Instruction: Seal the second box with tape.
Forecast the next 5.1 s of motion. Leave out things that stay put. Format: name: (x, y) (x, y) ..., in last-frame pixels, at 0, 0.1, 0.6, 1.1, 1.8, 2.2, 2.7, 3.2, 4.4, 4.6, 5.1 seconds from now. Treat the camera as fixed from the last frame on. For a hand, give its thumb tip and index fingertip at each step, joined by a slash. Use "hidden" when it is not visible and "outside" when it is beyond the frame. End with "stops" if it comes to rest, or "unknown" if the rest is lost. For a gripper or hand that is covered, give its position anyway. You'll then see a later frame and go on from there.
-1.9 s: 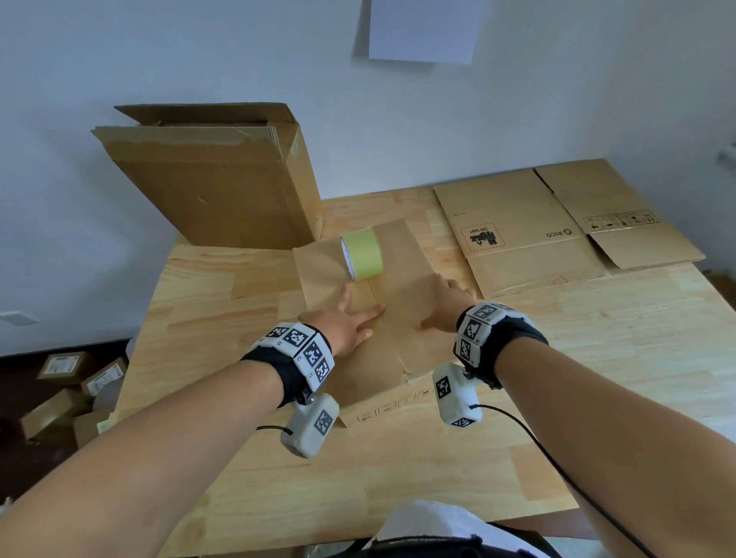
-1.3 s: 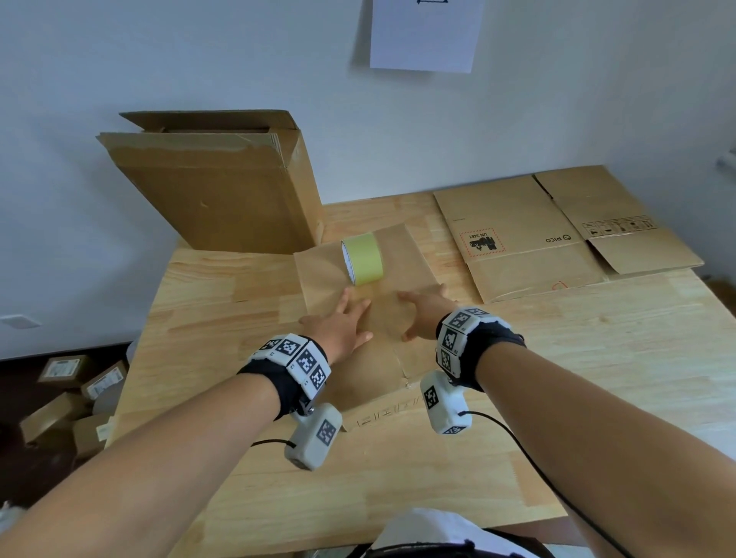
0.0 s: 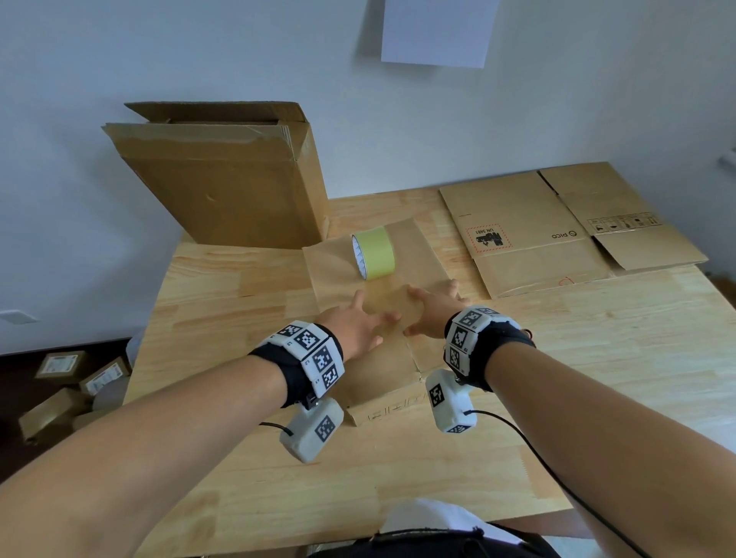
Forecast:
yellowish tape roll: (373, 253) (373, 253) (373, 253) (373, 253) (373, 253) (373, 253) (374, 254) (375, 262) (385, 291) stops
left hand: (379, 333)/(398, 313) (380, 333)/(397, 314) (370, 336)/(388, 311) (382, 357)/(388, 323) (407, 389)/(418, 338) (407, 387)/(419, 340) (406, 387)/(400, 350) (406, 386)/(404, 347) (409, 383)/(420, 340) stops
right hand: (406, 333)/(410, 288) (407, 332)/(410, 288) (410, 327)/(407, 290) (410, 327)/(408, 290) (411, 330)/(417, 293) (410, 274)/(414, 264) (379, 246)/(378, 260) (382, 250)/(381, 263) (388, 284)/(389, 300) (391, 278)/(391, 291) (389, 297)/(389, 309)

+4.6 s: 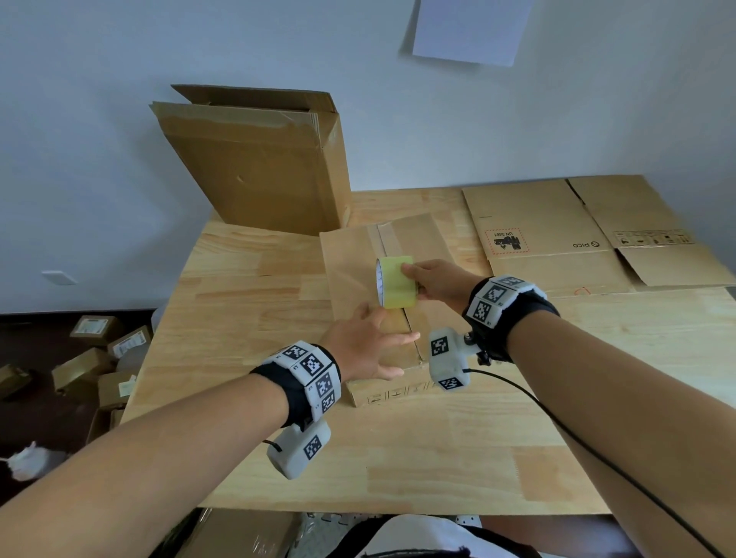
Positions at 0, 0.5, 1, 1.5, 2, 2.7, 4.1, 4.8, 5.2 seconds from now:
left hand: (406, 368)/(420, 328) (406, 370)/(421, 327) (319, 309)/(366, 290) (334, 328)/(366, 274) (361, 346)/(371, 290) (354, 275)/(363, 232) (374, 271)/(379, 248) (372, 312)/(365, 276) (384, 322)/(369, 284)
right hand: (400, 265)/(400, 279) (396, 283)/(396, 297) (399, 281)/(407, 293) (406, 283)/(414, 302) (414, 275)/(419, 298) (425, 284)/(434, 299) (422, 286)/(434, 298) (418, 279)/(419, 295) (417, 268)/(424, 308)

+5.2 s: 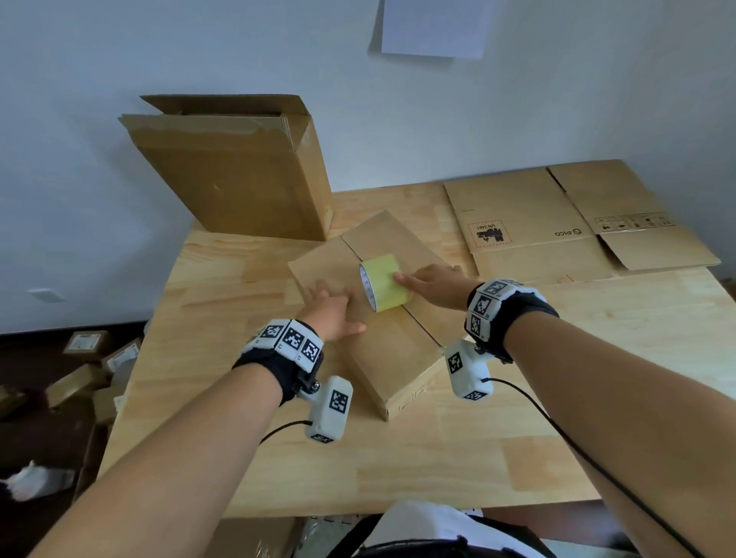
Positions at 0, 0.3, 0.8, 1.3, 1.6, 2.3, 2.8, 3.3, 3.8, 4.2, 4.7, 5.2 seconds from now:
yellowish tape roll: (383, 283) (381, 280) (375, 279) (371, 275) (373, 281) (403, 307) (417, 333) (446, 361) (454, 366) (451, 369) (457, 361) (444, 350)
left hand: (363, 323)/(347, 286) (365, 322)/(346, 284) (360, 324)/(347, 257) (359, 318)/(340, 276) (359, 320)/(341, 277) (362, 322)/(344, 284) (333, 313)/(341, 287) (363, 323)/(342, 292) (362, 319)/(338, 285) (362, 320)/(337, 277) (360, 324)/(332, 284) (357, 318)/(337, 273)
right hand: (389, 268)/(401, 306) (393, 270)/(410, 281) (385, 275)/(400, 283) (381, 275)/(379, 280) (379, 274)/(377, 281) (405, 281)/(410, 299) (409, 297)/(430, 324) (431, 322)/(456, 345) (436, 326)/(467, 344) (429, 331)/(495, 297) (440, 322)/(475, 326) (416, 312)/(471, 294)

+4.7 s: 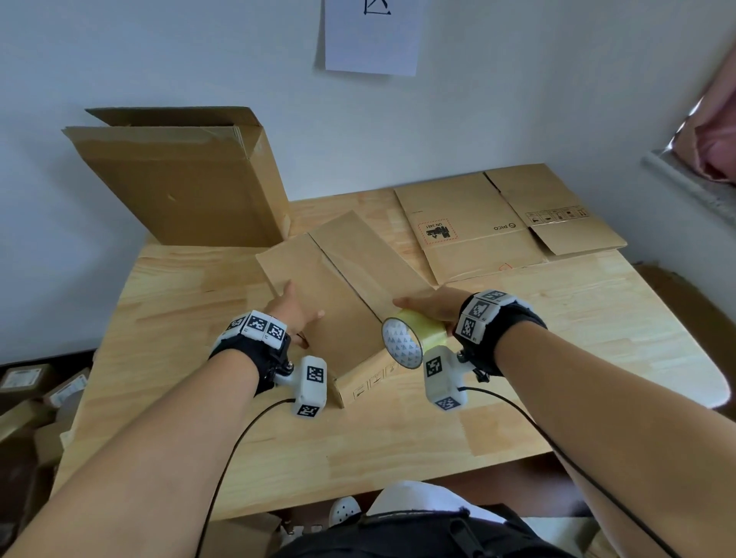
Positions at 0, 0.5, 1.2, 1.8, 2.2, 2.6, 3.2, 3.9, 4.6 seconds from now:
closed brown cardboard box: (345, 301) (340, 294) (340, 280) stops
yellowish tape roll: (412, 338) (399, 330) (387, 314) (389, 319) (387, 321) (389, 310) (401, 334) (398, 349) (388, 347)
left hand: (322, 315)/(293, 282) (318, 309)/(297, 270) (347, 322)/(328, 265) (363, 330)/(314, 277) (364, 332)/(313, 281) (365, 332)/(315, 282) (365, 333)/(312, 282) (364, 329)/(313, 281) (363, 330)/(318, 281)
right hand: (393, 303)/(426, 307) (371, 295)/(420, 279) (367, 280)/(395, 283) (368, 281)/(398, 288) (364, 280)/(398, 298) (374, 279)/(391, 297) (383, 301)/(399, 319) (385, 317)/(398, 332) (392, 321)/(390, 311)

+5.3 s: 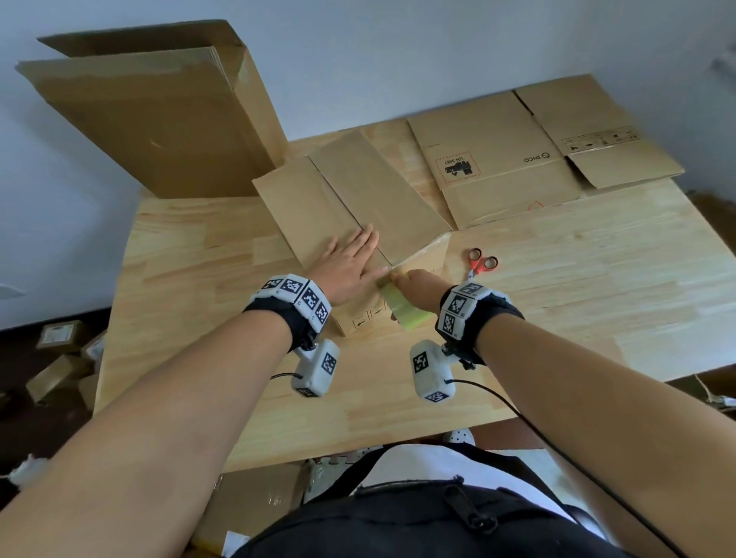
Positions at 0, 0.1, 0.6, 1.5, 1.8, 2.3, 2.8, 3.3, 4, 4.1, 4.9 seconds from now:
closed brown cardboard box: (352, 228) (351, 227) (351, 226) (349, 225) (347, 228) (353, 230) (358, 213) (358, 199) (360, 198) (360, 196) (365, 192)
yellowish tape roll: (404, 306) (403, 304) (407, 306) (399, 298) (401, 303) (408, 300) (397, 286) (396, 267) (399, 286) (400, 284) (398, 270)
left hand: (385, 268)/(375, 234) (379, 264)/(374, 233) (345, 224)/(346, 202) (353, 223)/(337, 192) (378, 277)/(368, 233) (378, 287)/(380, 248) (370, 269)/(386, 237) (382, 243)/(386, 219) (394, 237)/(383, 230) (392, 241)/(383, 231) (390, 247)/(380, 229)
right hand: (409, 273)/(409, 273) (399, 275)/(405, 288) (397, 272)/(413, 292) (393, 270)/(413, 292) (390, 270)/(407, 293) (405, 295)/(407, 298) (393, 274)/(399, 286) (396, 268)/(413, 281) (394, 272)/(411, 285) (396, 270)/(413, 284) (478, 271)/(476, 261)

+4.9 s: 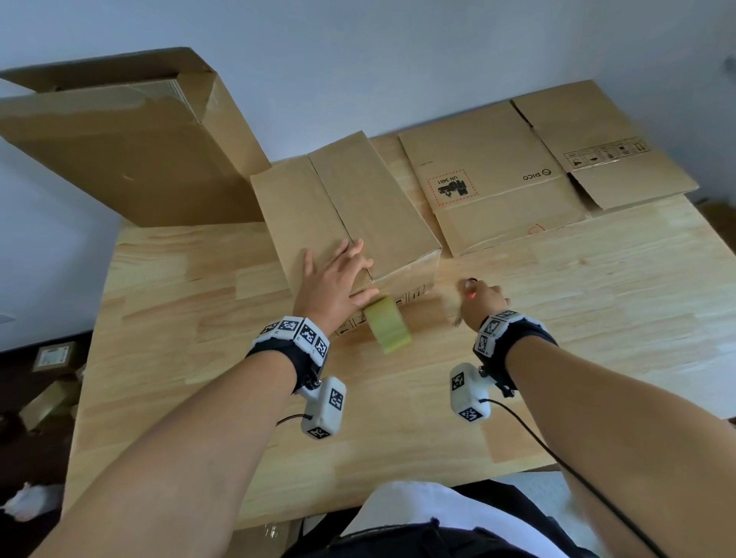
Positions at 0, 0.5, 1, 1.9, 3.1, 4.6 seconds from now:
yellowish tape roll: (388, 324) (388, 324) (388, 324) (388, 324) (345, 331) (344, 338)
red-handled scissors: (470, 291) (463, 296) (461, 305) (428, 219) (366, 257) (375, 269)
left hand: (375, 289)/(364, 268) (376, 290)/(363, 268) (374, 291)/(363, 267) (356, 293)/(358, 262) (353, 310)/(343, 308) (351, 312)/(351, 310)
right hand: (475, 308)/(472, 294) (471, 308)/(470, 299) (467, 313)/(471, 305) (426, 231)/(427, 216) (371, 264)/(376, 259) (382, 288)/(375, 277)

